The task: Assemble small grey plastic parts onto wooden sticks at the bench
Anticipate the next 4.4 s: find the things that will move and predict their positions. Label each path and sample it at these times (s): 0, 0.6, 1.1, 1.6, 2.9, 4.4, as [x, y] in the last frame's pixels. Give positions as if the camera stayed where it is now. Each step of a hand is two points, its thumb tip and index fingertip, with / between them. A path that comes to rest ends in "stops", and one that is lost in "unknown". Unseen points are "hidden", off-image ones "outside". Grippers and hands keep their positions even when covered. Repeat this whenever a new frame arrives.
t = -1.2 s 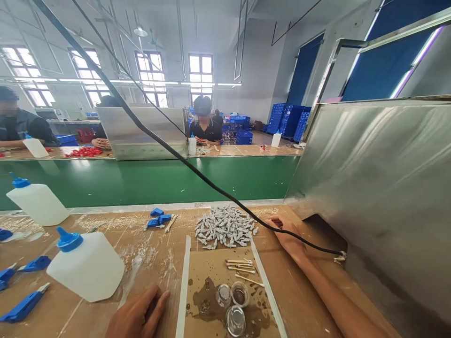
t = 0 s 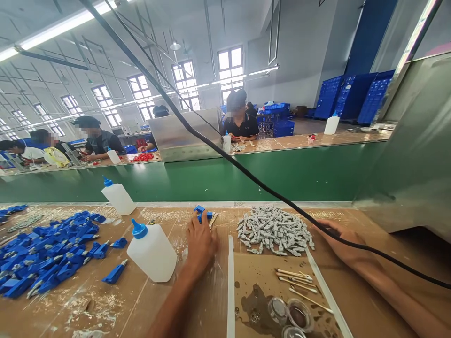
small bunch of wooden swab sticks: [213, 220] [214, 222] [217, 223] [218, 227] [262, 245] [264, 247]
left hand: [210, 227]/[205, 213] [209, 224]/[208, 215] [212, 226]/[214, 225] [210, 227]/[217, 229] [258, 242]/[259, 241] [254, 238]/[259, 244]
right hand: [314, 224]/[313, 223] [313, 225]/[314, 226] [312, 225]/[314, 226] [312, 225]/[313, 226] [276, 252]/[267, 248] [282, 259]/[274, 247]

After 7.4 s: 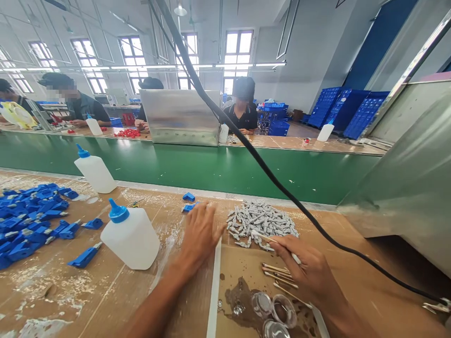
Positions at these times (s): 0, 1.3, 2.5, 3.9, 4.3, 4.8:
small bunch of wooden swab sticks: [267, 239] [304, 212] stops
handful of blue plastic parts: [189, 203] [207, 214] [187, 206] [198, 214] [196, 216] [191, 216]
left hand: [225, 224]/[217, 205] [216, 218]/[214, 210] [185, 190]/[195, 201] [198, 196]/[210, 200] [196, 198]/[207, 202] [191, 198]/[205, 203]
right hand: [275, 246]/[268, 245] [308, 218]/[304, 221] [306, 218]/[305, 228] [306, 219]/[304, 226] stops

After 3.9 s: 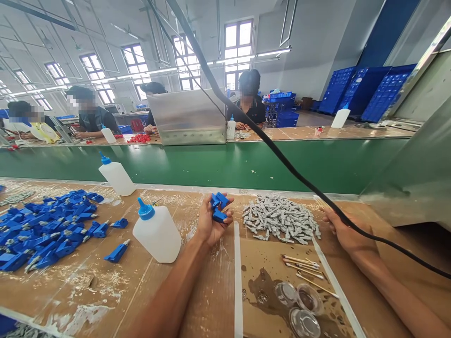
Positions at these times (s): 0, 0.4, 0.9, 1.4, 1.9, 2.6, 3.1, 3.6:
handful of blue plastic parts: [219, 207] [218, 209] [214, 209] [212, 209] [211, 211] [211, 210] [225, 212] [235, 226]
left hand: [213, 192]/[225, 196] [212, 194]/[223, 197] [207, 195]/[221, 198] [204, 195]/[217, 200] [206, 195]/[215, 204] [204, 194]/[216, 201] [240, 213]/[235, 212] [245, 232]/[244, 227]

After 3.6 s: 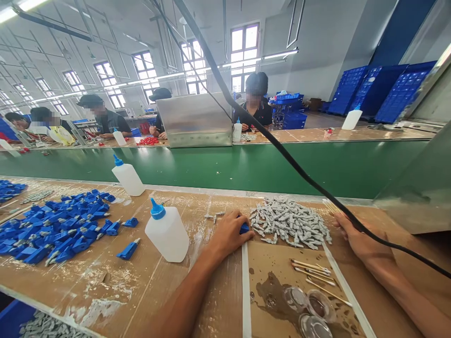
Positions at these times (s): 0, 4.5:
left hand: [253, 234]/[252, 229] [226, 211]/[233, 207]

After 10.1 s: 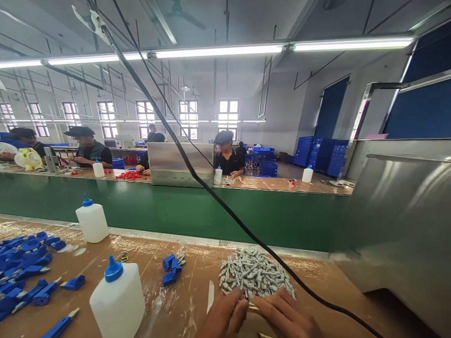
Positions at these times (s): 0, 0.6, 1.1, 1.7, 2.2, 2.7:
left hand: [247, 299]/[241, 319] [244, 301]/[237, 318] [246, 309]/[238, 321] [246, 299]/[240, 321] [245, 290]/[236, 317] [246, 293]/[237, 321]
right hand: [263, 318]/[251, 300] [264, 312]/[258, 313] [263, 314]/[267, 327] [264, 312]/[254, 299] [268, 309]/[257, 302] [266, 308]/[258, 302]

